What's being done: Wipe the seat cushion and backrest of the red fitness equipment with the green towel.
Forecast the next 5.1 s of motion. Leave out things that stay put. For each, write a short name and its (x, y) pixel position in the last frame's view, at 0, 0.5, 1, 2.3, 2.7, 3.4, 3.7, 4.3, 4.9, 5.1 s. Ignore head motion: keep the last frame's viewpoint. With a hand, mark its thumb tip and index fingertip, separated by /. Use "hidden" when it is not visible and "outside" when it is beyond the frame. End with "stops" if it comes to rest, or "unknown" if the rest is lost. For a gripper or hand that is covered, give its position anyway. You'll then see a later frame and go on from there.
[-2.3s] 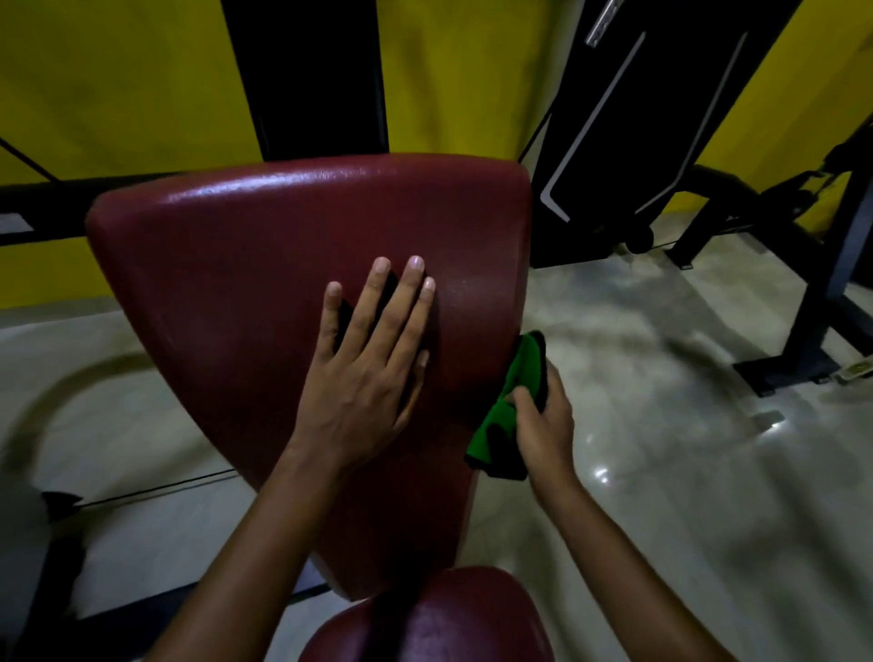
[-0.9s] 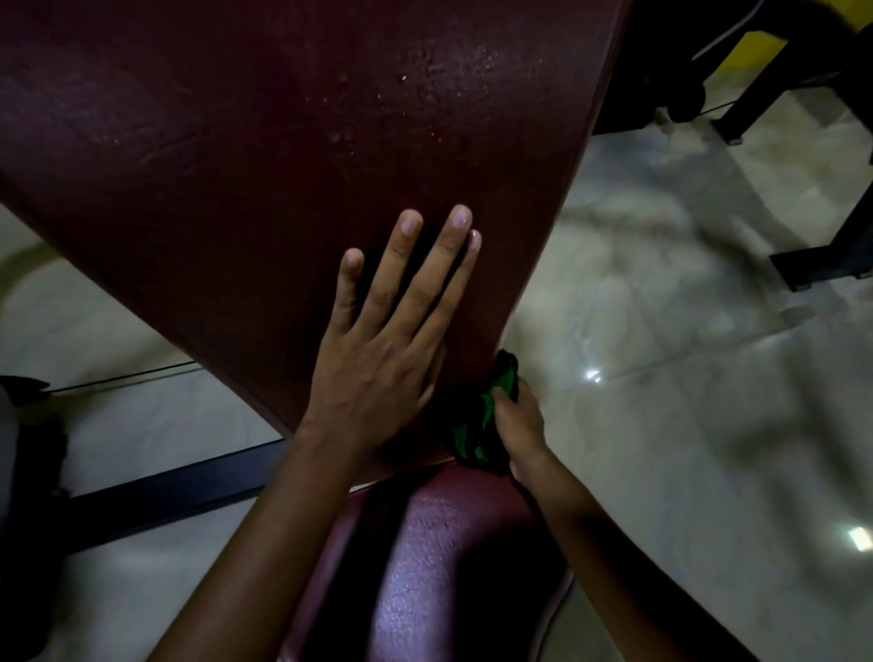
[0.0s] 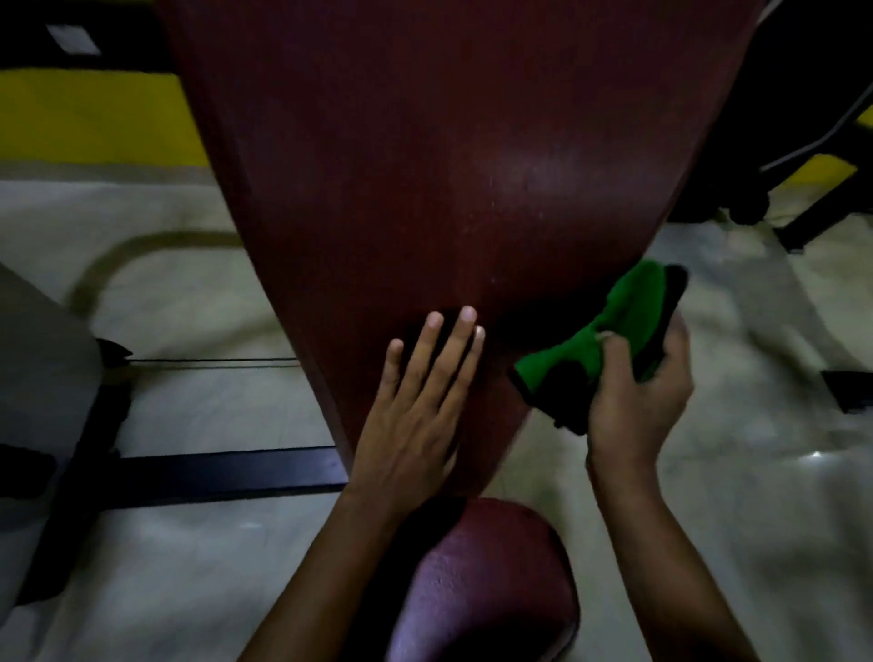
green and black towel: (600, 348) outside outside (270, 211) (302, 260) (302, 368) (297, 380) (317, 414) (320, 413) (301, 417)
left hand: (444, 399)/(469, 316) (432, 200)/(410, 60) (397, 277)/(377, 152) (369, 475)/(353, 440) (387, 536)/(366, 502) (394, 554)/(370, 532) (393, 555)/(374, 534) stops
right hand: (613, 333)/(655, 291) (550, 20)/outside outside (225, 358)/(231, 326) (279, 357)/(292, 333) (298, 464)/(294, 440) (299, 462)/(286, 440) (323, 488)/(306, 479) (318, 493)/(301, 477) (297, 468)/(281, 451)

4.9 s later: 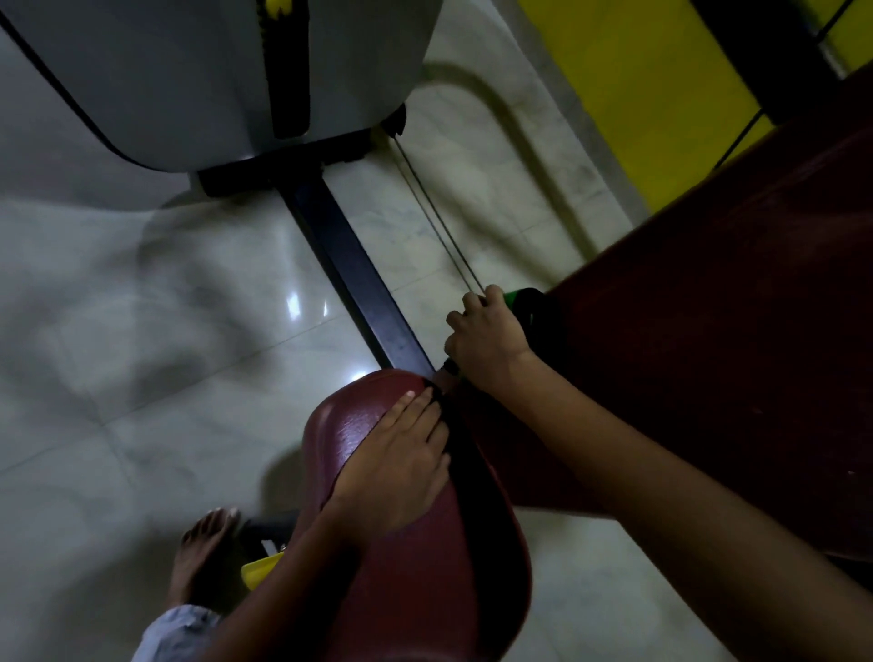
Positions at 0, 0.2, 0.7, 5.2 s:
green and black towel: (522, 311) (566, 296) outside hidden
right hand: (452, 351)/(449, 327) (524, 320)/(512, 296) outside unknown

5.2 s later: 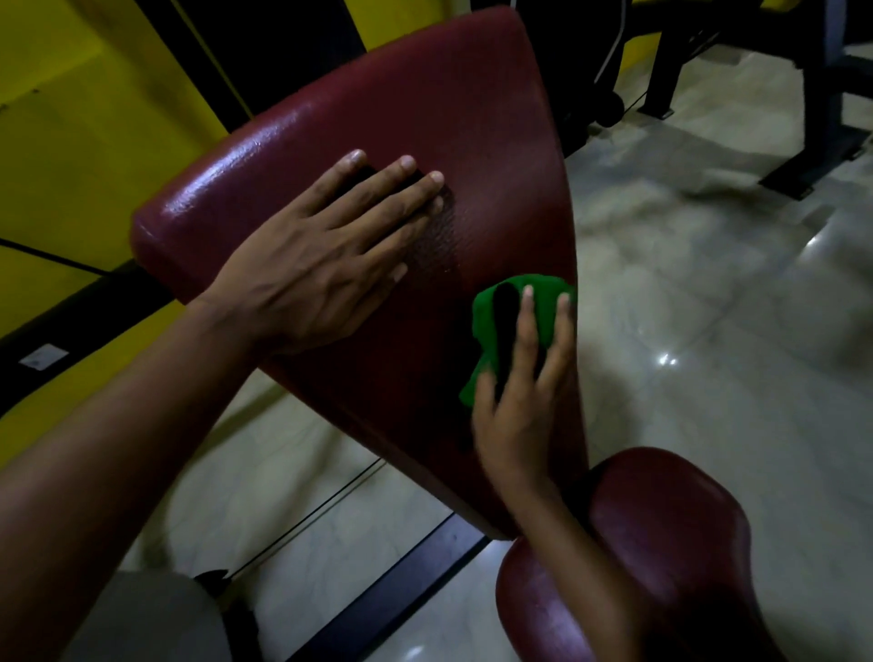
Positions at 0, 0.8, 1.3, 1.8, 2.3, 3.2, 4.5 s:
green and black towel: hidden (556, 324) (403, 446) (550, 328) (424, 466) (444, 489) (513, 447)

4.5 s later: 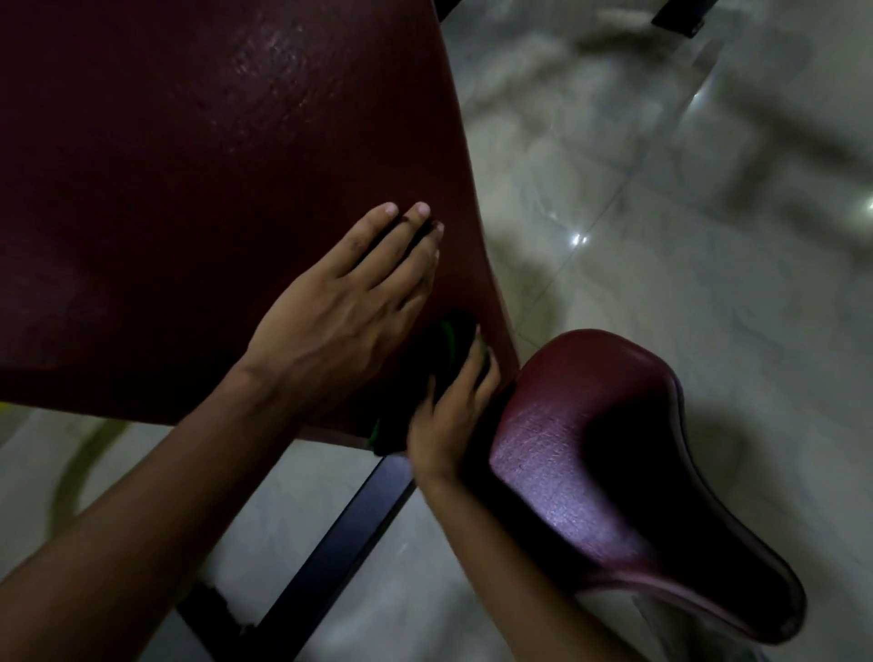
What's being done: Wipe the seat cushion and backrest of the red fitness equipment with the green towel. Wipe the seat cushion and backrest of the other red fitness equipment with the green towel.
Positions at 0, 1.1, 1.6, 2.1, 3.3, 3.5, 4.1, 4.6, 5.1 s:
green and black towel: (430, 369) (493, 328) (475, 259) outside hidden hidden hidden hidden hidden
left hand: (411, 295)/(431, 227) (384, 319)/(410, 250) (366, 324)/(383, 244) (58, 81)/outside unknown
right hand: (436, 368)/(479, 326) (484, 326)/(522, 316) (450, 275)/(493, 231) outside unknown

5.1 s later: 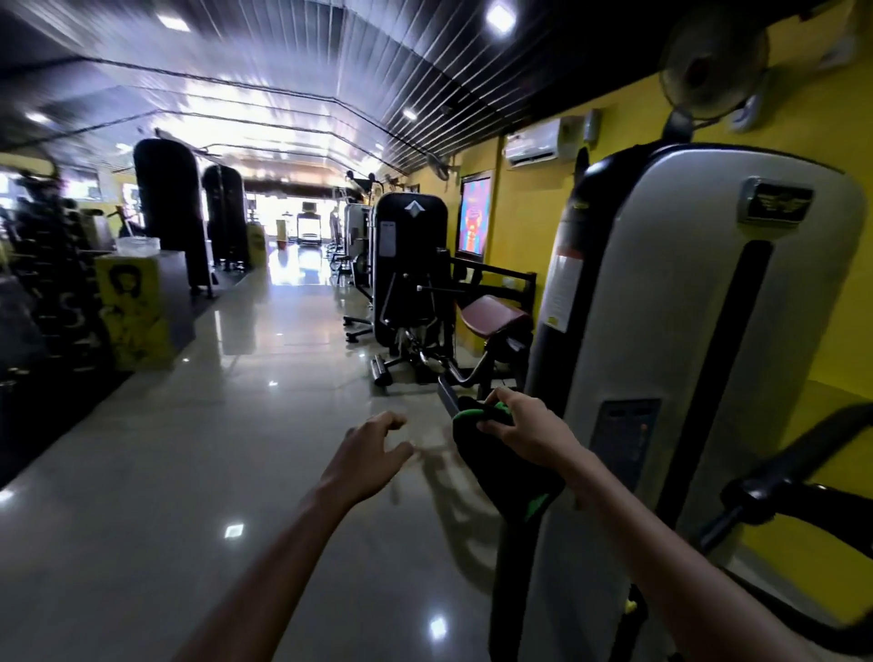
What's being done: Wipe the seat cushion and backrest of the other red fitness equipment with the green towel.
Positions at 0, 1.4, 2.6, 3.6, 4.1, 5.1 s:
green and black towel: (502, 461) (387, 313) (415, 286) (458, 292) (465, 299) (504, 319)
left hand: (412, 437)/(406, 412) (351, 303)/(351, 298) (394, 275)/(396, 273) (447, 282)/(451, 282) (467, 290)/(473, 290) (508, 314)/(517, 312)
right hand: (477, 423)/(485, 407) (379, 296)/(385, 293) (413, 276)/(418, 275) (461, 284)/(466, 285) (472, 292)/(477, 293) (510, 314)/(519, 317)

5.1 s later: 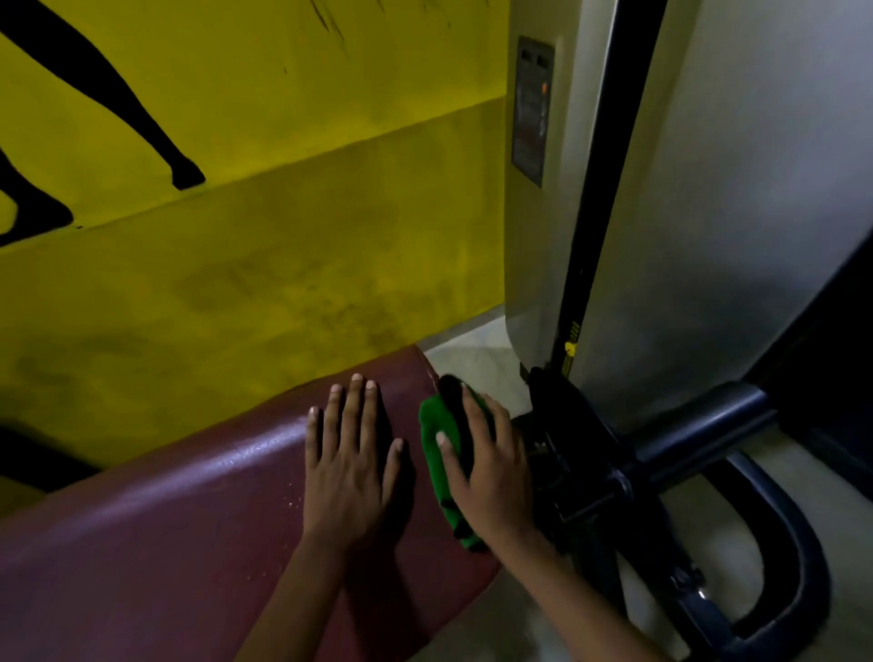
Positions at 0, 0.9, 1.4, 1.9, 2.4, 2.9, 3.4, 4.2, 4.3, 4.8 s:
green and black towel: (453, 461) (447, 405) (455, 445) (489, 566) (445, 624) outside outside outside outside outside
left hand: (397, 436)/(368, 391) (396, 436)/(365, 386) (398, 439)/(365, 389) (380, 471)/(365, 395) (357, 513)/(360, 431) (331, 532)/(352, 454) (290, 597)/(343, 513) (274, 599)/(334, 543) (271, 602)/(332, 550) (247, 599)/(298, 560)
right hand: (438, 421)/(458, 381) (429, 370)/(438, 346) (448, 426)/(470, 387) (491, 530)/(530, 498) (453, 605)/(503, 600) (386, 653)/(450, 652) outside outside outside outside

